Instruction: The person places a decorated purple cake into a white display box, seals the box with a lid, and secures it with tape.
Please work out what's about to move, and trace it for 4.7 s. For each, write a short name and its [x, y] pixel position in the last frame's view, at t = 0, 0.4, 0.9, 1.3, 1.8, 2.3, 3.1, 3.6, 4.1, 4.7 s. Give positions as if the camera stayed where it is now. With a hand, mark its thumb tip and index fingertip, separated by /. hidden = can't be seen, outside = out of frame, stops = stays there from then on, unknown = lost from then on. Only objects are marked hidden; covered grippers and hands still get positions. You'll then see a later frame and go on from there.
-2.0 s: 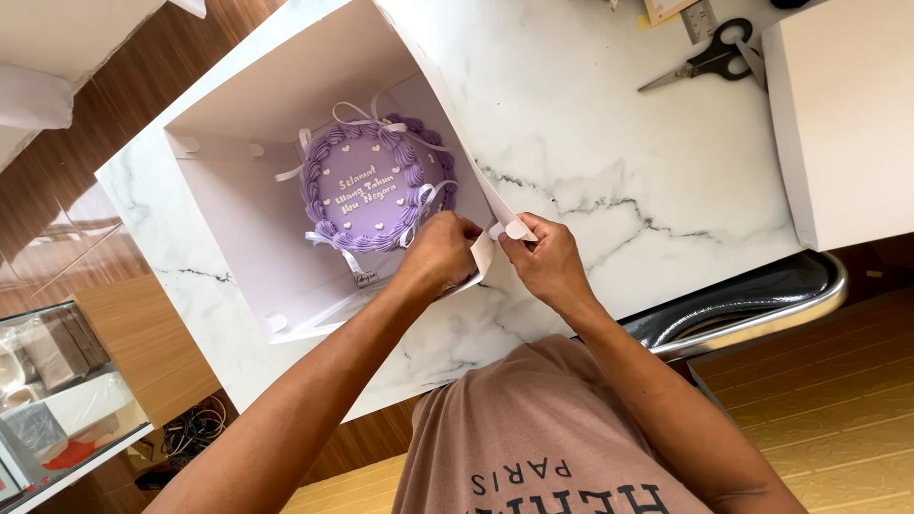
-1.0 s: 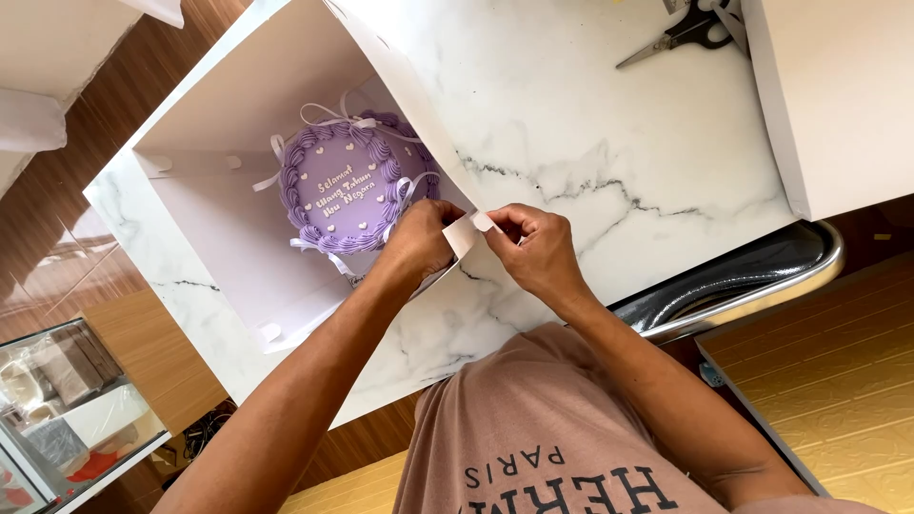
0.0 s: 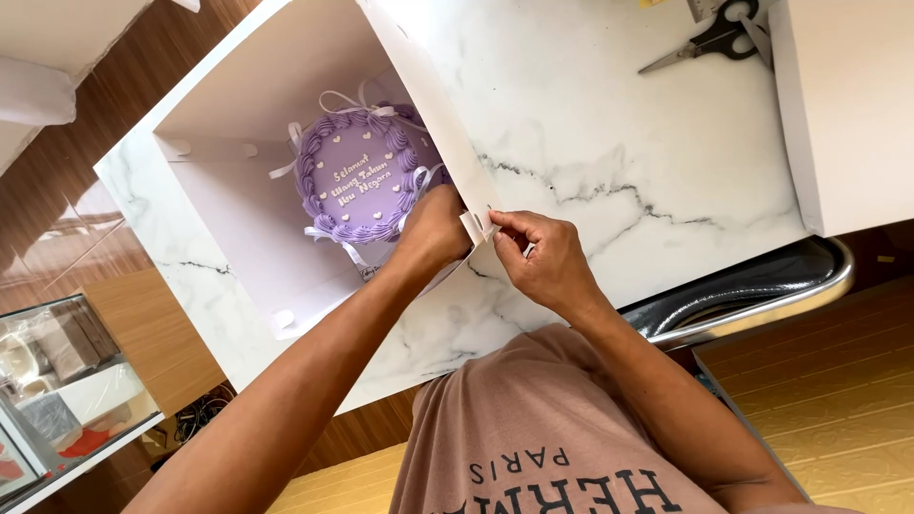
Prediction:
white cardboard cake box: [321, 171] [321, 170] [321, 171] [327, 175] [321, 173] [323, 174] [302, 220] [340, 176] [331, 186] [340, 186]
left hand: [488, 222]/[473, 215] [490, 221]/[486, 219] [457, 235]/[459, 240] [474, 241]/[474, 234] [472, 226]/[470, 225] [479, 221]/[478, 229] [264, 340]/[272, 330] [308, 314]/[329, 304] [307, 319]/[328, 318] [333, 305]/[339, 312]
right hand: [499, 234]/[489, 215] [503, 235]/[488, 215] [479, 227]/[483, 222] [498, 211]/[489, 217] [493, 218]/[486, 226] [492, 219]/[489, 226] [390, 321]/[376, 306] [338, 297]/[356, 291] [346, 307]/[358, 311] [334, 314]/[357, 315]

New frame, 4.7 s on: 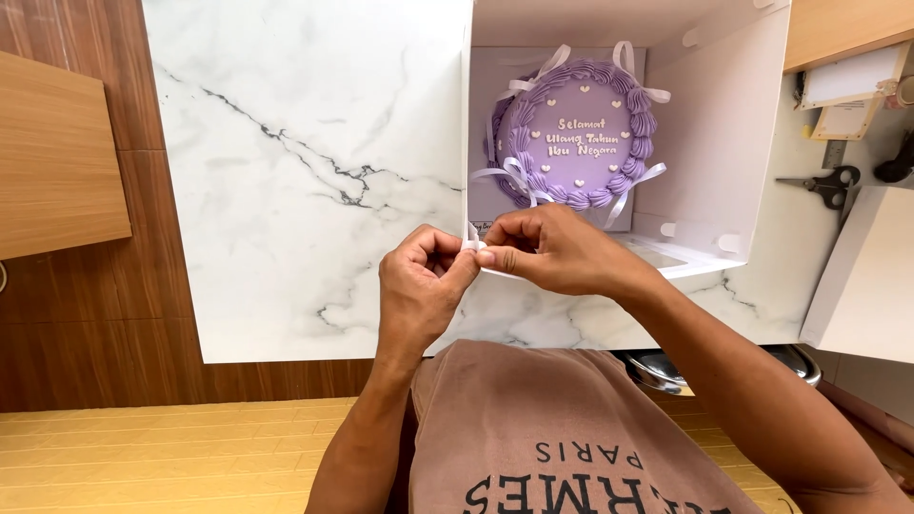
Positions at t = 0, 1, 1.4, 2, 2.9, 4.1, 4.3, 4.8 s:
white cardboard cake box: [614, 136] [598, 142] [590, 132] [576, 133] [589, 131] [577, 148] [578, 152] [575, 167]
left hand: [476, 248]/[468, 258] [445, 253]/[435, 249] [454, 231]/[441, 231] [465, 241]/[468, 229] [469, 227]/[464, 230] [483, 244]/[478, 233] [480, 246]/[467, 232] [473, 254]/[473, 235]
right hand: [480, 258]/[490, 270] [482, 263]/[502, 262] [484, 266]/[479, 233] [536, 217]/[538, 226] [526, 225]/[514, 220] [539, 238]/[528, 214] [545, 242]/[533, 218] [521, 255]/[497, 241]

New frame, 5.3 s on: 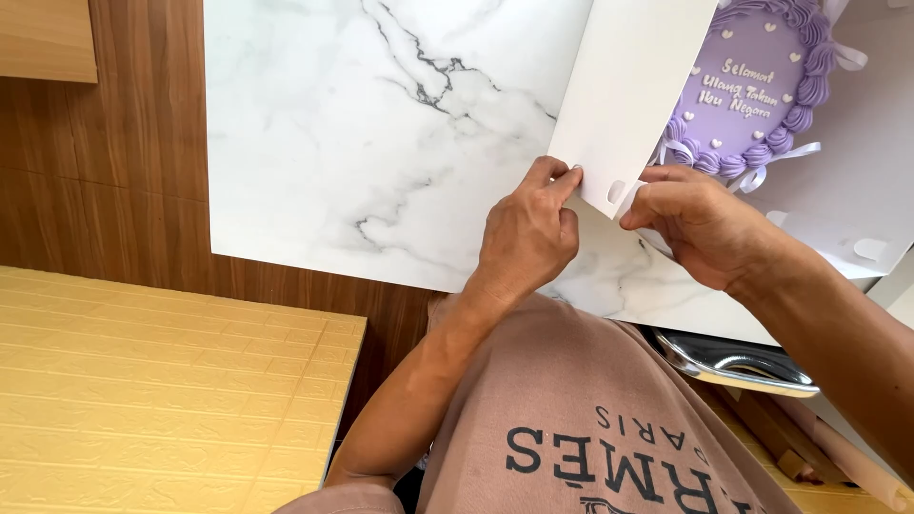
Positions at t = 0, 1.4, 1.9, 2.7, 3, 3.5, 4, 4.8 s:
white cardboard cake box: [735, 114] [752, 103] [763, 88] [772, 99] [766, 104] [792, 106] [721, 103] [695, 57]
left hand: [558, 211]/[573, 176] [551, 220]/[562, 173] [615, 196]/[590, 192] [623, 201]/[623, 198] [617, 203]/[609, 202] [646, 221]/[624, 228] [574, 175]/[548, 46] [546, 157]/[556, 16]
right hand: [634, 208]/[608, 200] [604, 204]/[582, 182] [616, 212]/[598, 186] [635, 204]/[627, 196] [631, 204]/[627, 208] [613, 208]/[606, 211] [903, 195]/outside [824, 243]/[810, 208]

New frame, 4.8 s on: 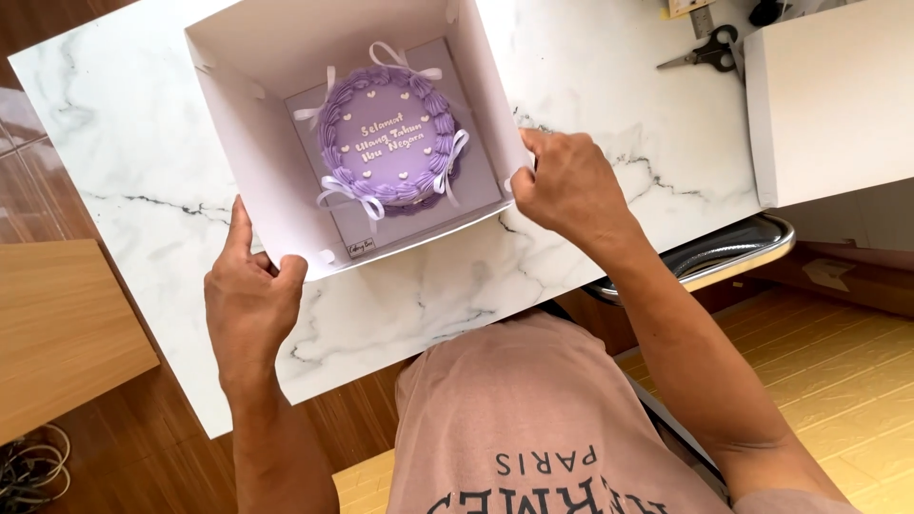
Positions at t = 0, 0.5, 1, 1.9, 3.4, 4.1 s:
white cardboard cake box: [368, 131] [367, 128] [354, 162] stops
white square box lid: [835, 103] [835, 103] [802, 112] [901, 114] outside [280, 62]
left hand: [288, 266]/[240, 192] [297, 274]/[246, 209] [465, 327]/[453, 294] [809, 123]/[792, 115] [12, 42]/[71, 81] [50, 117]/[91, 101]
right hand: [536, 173]/[519, 155] [530, 181]/[523, 140] [866, 173]/[895, 194] outside outside outside

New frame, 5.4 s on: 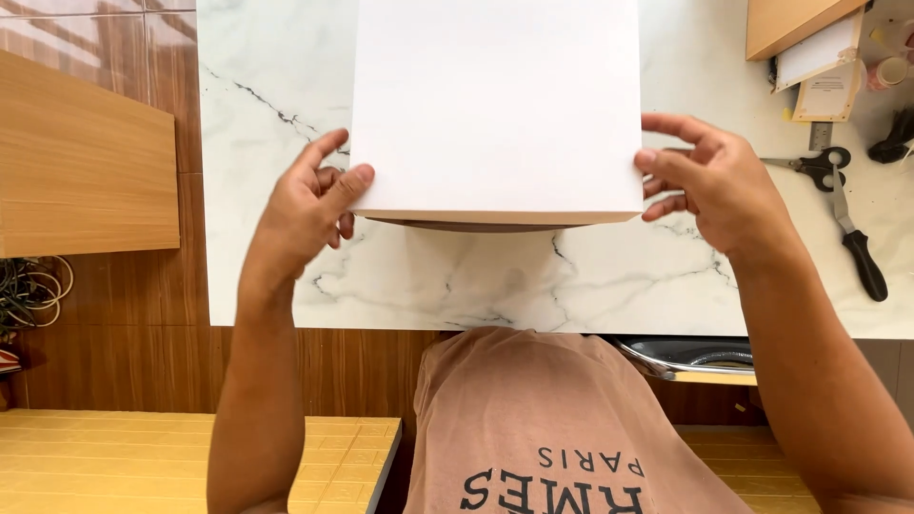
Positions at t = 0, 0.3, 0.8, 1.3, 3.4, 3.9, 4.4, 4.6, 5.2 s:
white square box lid: [496, 100] [497, 106] [498, 109] [492, 110] hidden hidden hidden [504, 33] [504, 33]
black-handled icing spatula: [853, 238] [853, 238] [853, 238] [853, 238] hidden outside outside hidden hidden
left hand: [370, 168]/[341, 136] [370, 186]/[346, 159] [366, 201]/[353, 173] [369, 206]/[363, 195] outside outside outside outside [471, 251]/[464, 250]
right hand: [640, 157]/[639, 125] [629, 209]/[632, 168] [633, 216]/[626, 199] [618, 224]/[629, 185] unknown

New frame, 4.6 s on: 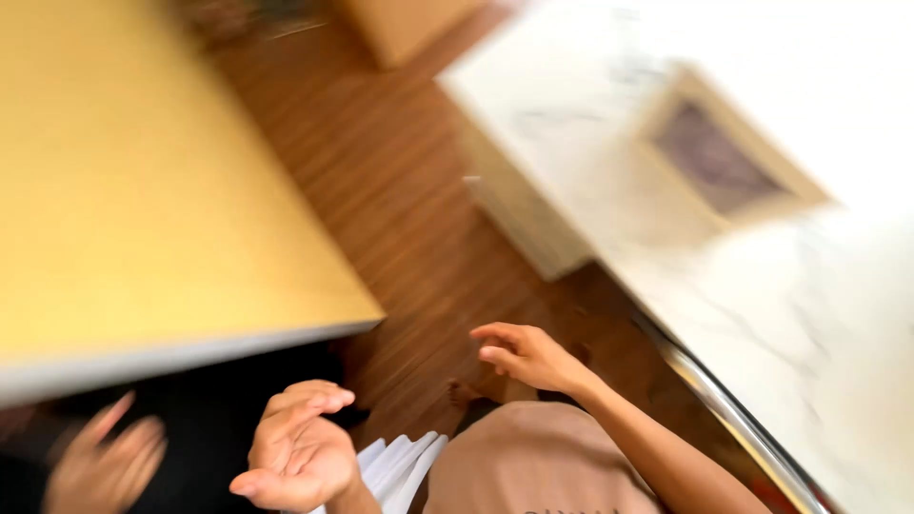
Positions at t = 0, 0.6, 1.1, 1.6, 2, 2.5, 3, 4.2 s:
left hand: [242, 489]/[320, 398] [605, 243]/[598, 238] [579, 139]/[587, 132] [582, 136]/[578, 136] [568, 164]/[563, 150] [565, 178]/[560, 172] [564, 181]/[560, 180] [563, 183]/[560, 183]
right hand: [487, 351]/[477, 336] [799, 350]/[804, 333] [730, 262]/[744, 249] [744, 267]/[748, 258] outside outside outside outside

